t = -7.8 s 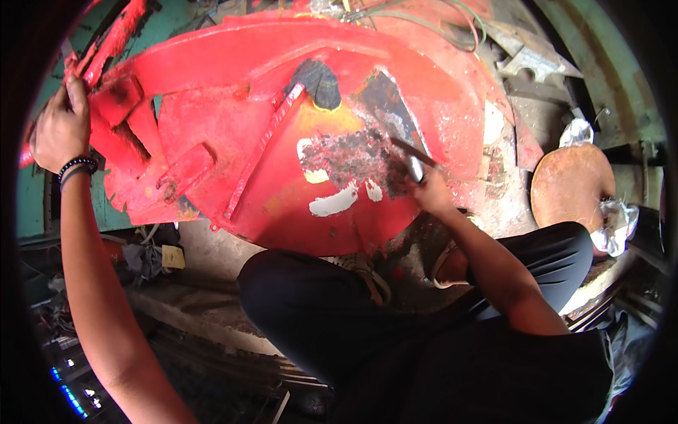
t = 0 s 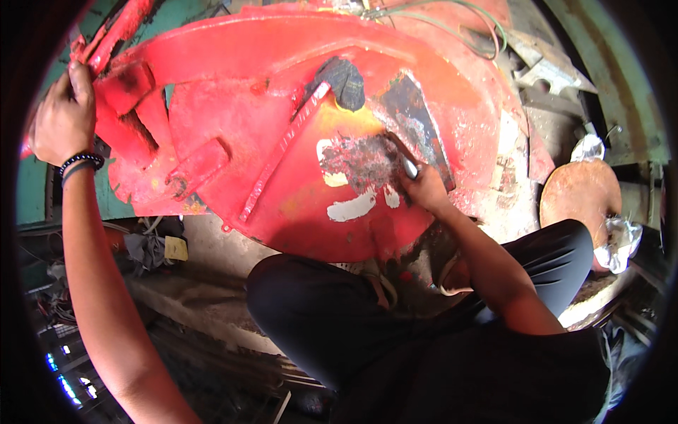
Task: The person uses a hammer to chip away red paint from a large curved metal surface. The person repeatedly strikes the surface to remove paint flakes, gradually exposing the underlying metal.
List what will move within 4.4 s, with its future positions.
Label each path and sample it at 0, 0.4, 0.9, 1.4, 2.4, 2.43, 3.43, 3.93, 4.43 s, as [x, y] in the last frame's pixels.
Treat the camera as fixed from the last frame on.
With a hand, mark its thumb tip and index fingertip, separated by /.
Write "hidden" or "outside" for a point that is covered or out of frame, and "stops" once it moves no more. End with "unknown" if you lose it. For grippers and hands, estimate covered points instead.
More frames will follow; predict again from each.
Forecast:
chipping hammer with silver handle: [406, 160] [411, 151] [410, 150] [400, 156] [402, 151] [401, 153] [502, 188] [436, 185] [435, 174]
right hand: [401, 171]/[406, 164] [401, 172]/[405, 164] [401, 172]/[405, 167] [397, 171]/[400, 161] [394, 172]/[398, 167] [395, 173]/[398, 168] [480, 214]/[485, 215] [430, 212]/[437, 205] [429, 199]/[434, 192]

